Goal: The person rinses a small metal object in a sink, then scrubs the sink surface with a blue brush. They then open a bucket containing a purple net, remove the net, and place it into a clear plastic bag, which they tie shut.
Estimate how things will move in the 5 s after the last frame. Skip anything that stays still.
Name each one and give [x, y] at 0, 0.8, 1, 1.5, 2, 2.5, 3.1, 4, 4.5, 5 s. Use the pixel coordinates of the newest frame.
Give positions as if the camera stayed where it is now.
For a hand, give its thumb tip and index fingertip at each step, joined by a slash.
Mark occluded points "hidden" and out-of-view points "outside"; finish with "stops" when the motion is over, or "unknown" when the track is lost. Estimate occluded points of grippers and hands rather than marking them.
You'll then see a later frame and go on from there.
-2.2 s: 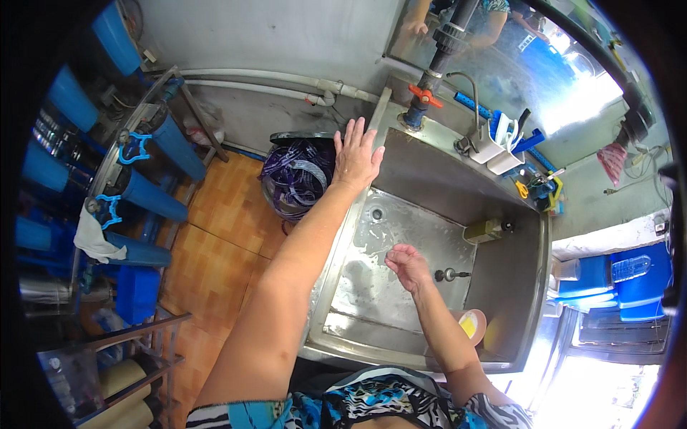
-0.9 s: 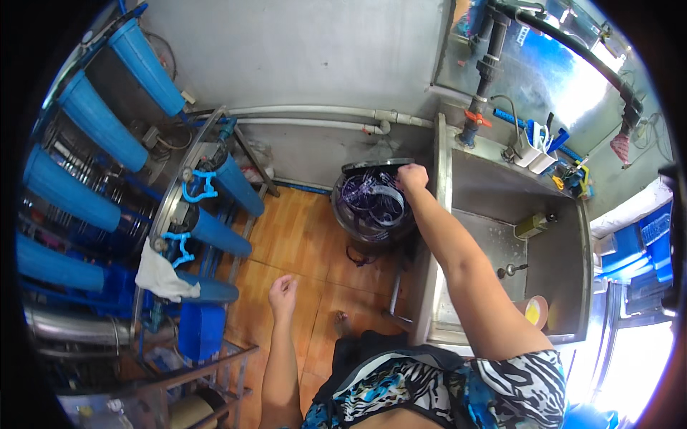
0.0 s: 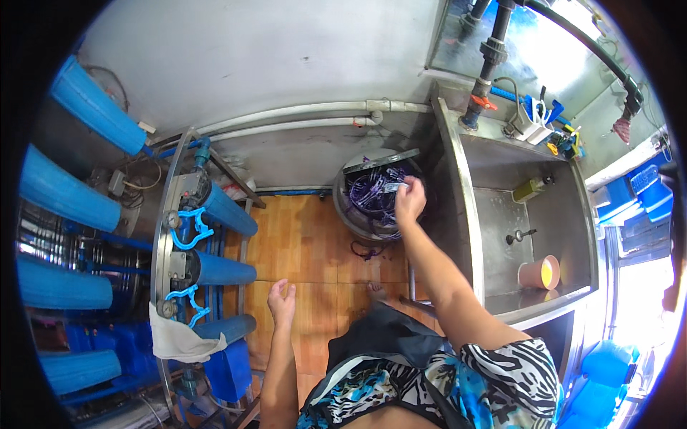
clear plastic bag of purple strips: [376, 194] [376, 194] [375, 203] [383, 221] [383, 223] [386, 206] [388, 188] [385, 183] [383, 168] [393, 171]
left hand: [292, 287]/[285, 281] [353, 252]/[357, 206] [358, 247]/[368, 198] [376, 231]/[384, 197] [382, 216]/[377, 200] [380, 215]/[374, 201] [371, 218]/[374, 199] [363, 206]/[364, 201] [378, 226]/[387, 217] [368, 207]/[371, 204]
right hand: [404, 187]/[405, 183] [395, 199]/[416, 186] [380, 232]/[393, 187] [386, 219]/[392, 203] [384, 210]/[387, 202] [406, 192]/[411, 180] [391, 227]/[407, 207] [400, 190]/[399, 187] [400, 184]/[401, 182] [399, 229]/[398, 222]

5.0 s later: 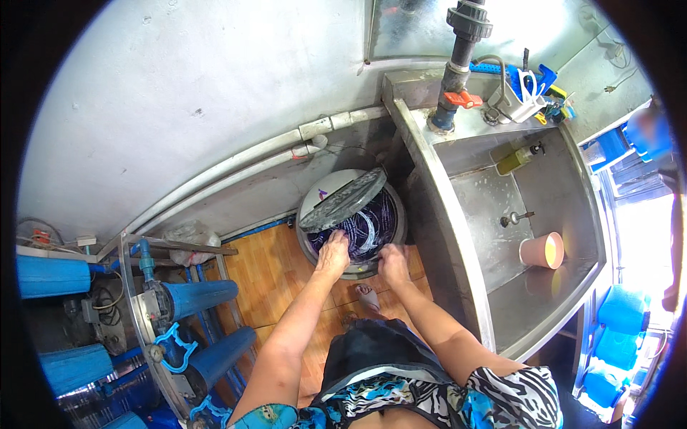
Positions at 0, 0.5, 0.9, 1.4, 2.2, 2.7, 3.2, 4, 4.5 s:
gray swing-top bin lid: [348, 208] [348, 208] [348, 208] [348, 208] [339, 206] [328, 213] [317, 219] [287, 303] [305, 307]
clear plastic bag of purple strips: [360, 228] [342, 227] stops
left hand: [343, 250]/[344, 243] [333, 249]/[337, 244] [327, 258]/[329, 254] [316, 241]/[307, 224] [295, 226]/[295, 211] [285, 247]/[283, 225] [272, 256]/[265, 234] [277, 353]/[288, 359] [305, 340]/[293, 343]
right hand: [384, 259]/[380, 253] [376, 251]/[381, 249] [388, 263]/[378, 248] [385, 254]/[381, 250] [384, 253]/[379, 252] [381, 252]/[376, 251] [374, 245]/[367, 245] [310, 312]/[304, 311] [324, 316]/[323, 313]

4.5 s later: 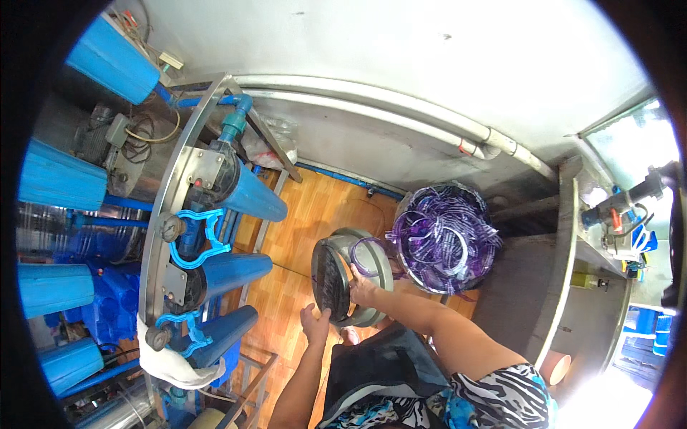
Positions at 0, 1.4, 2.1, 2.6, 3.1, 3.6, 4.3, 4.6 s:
gray swing-top bin lid: [346, 279] [317, 271] stops
purple plastic loop strip: [395, 273] [395, 273] [391, 269] [378, 270] [355, 242] [471, 194] hidden hidden
purple printed plastic strip: [367, 255] [367, 255] [351, 246] [345, 249] [354, 274] hidden hidden hidden
left hand: [328, 311]/[311, 305] [348, 274]/[348, 261] [350, 256]/[349, 252] [344, 267]/[344, 261] [365, 285]/[366, 276] [412, 291]/[417, 277] [377, 217]/[384, 215] [414, 232]/[410, 218]
right hand: [360, 300]/[360, 296] [341, 307]/[340, 306] [390, 277]/[392, 274] [377, 272]/[379, 272] [352, 260]/[353, 257] [456, 235]/[460, 225] [420, 249]/[446, 221] [434, 242]/[443, 218]

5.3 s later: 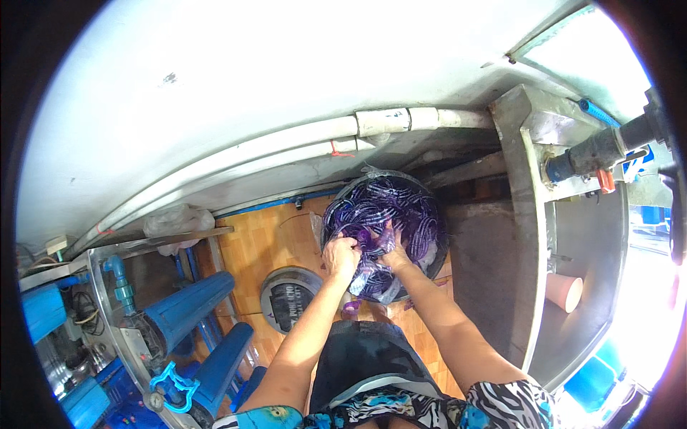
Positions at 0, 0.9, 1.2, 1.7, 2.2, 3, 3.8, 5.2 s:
left hand: [355, 249]/[352, 243] [324, 267]/[321, 270] [354, 278]/[347, 283] [359, 287]/[363, 284] [374, 307]/[366, 306] [371, 314]/[365, 318] [347, 282]/[344, 286] [359, 252]/[346, 249]
right hand: [376, 257]/[368, 231] [375, 246]/[368, 224] [377, 239]/[378, 221] [361, 241]/[360, 229] [362, 233]/[361, 222] [359, 232]/[357, 223] [368, 259]/[368, 249] [397, 259]/[397, 241]

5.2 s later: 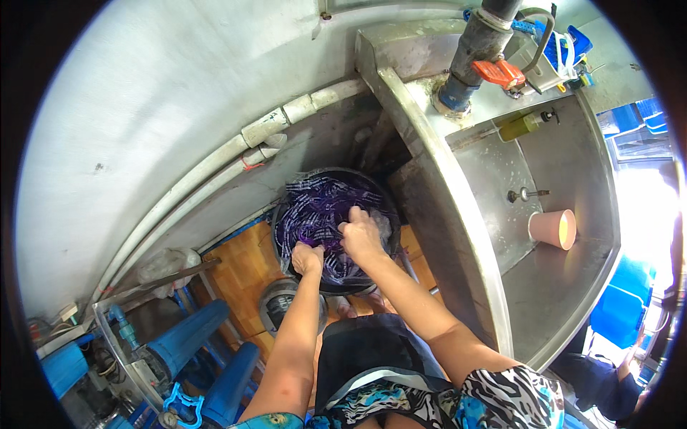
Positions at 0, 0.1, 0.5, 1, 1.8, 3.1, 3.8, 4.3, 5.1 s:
clear plastic bag of purple strips: [332, 223] [331, 226] [336, 232] [335, 232] [338, 233] [330, 241] [329, 224] stops
left hand: [320, 248]/[308, 249] [320, 248]/[309, 251] [308, 262]/[306, 262] [311, 273]/[304, 275] [301, 173]/[290, 184] [287, 234]/[282, 208] [339, 242]/[342, 239] [351, 275]/[335, 278] [309, 281]/[305, 291]
right hand: [347, 244]/[342, 227] [342, 248]/[344, 219] [359, 286]/[366, 272] [401, 236]/[390, 234] [391, 221]/[394, 220] [382, 235]/[402, 205] [396, 276]/[395, 274] [382, 264]/[386, 263] [345, 247]/[355, 240]

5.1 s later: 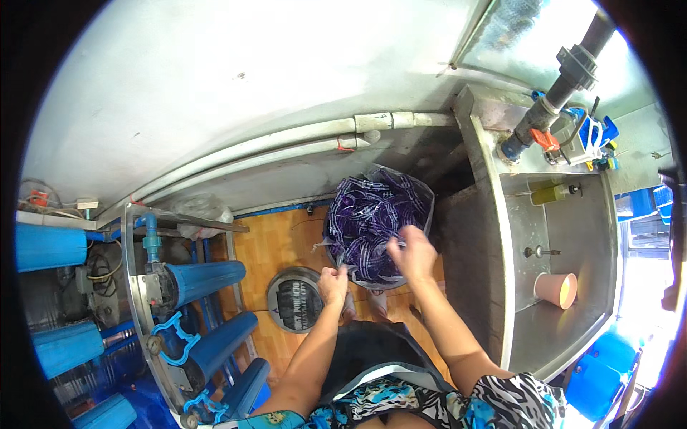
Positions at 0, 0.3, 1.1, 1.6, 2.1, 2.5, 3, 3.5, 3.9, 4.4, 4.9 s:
clear plastic bag of purple strips: [377, 225] [384, 224] [379, 233] [375, 234] [382, 243] [384, 243] [389, 240] stops
left hand: [343, 267]/[335, 275] [346, 273]/[341, 278] [333, 254]/[325, 255] [333, 251]/[324, 252] [328, 251]/[324, 259] [332, 253]/[330, 257] [359, 228]/[359, 231] [372, 241]/[371, 238] [345, 226]/[347, 228] [345, 217]/[350, 222] [348, 212]/[353, 219]
right hand: [395, 240]/[404, 237] [333, 254]/[325, 241] [381, 204]/[384, 205] [367, 180]/[369, 183] [370, 248]/[367, 244] [381, 256]/[376, 250] [377, 239]/[377, 239] [365, 211]/[370, 213] [361, 242]/[364, 242] [371, 220]/[368, 221] [370, 227]/[369, 226]

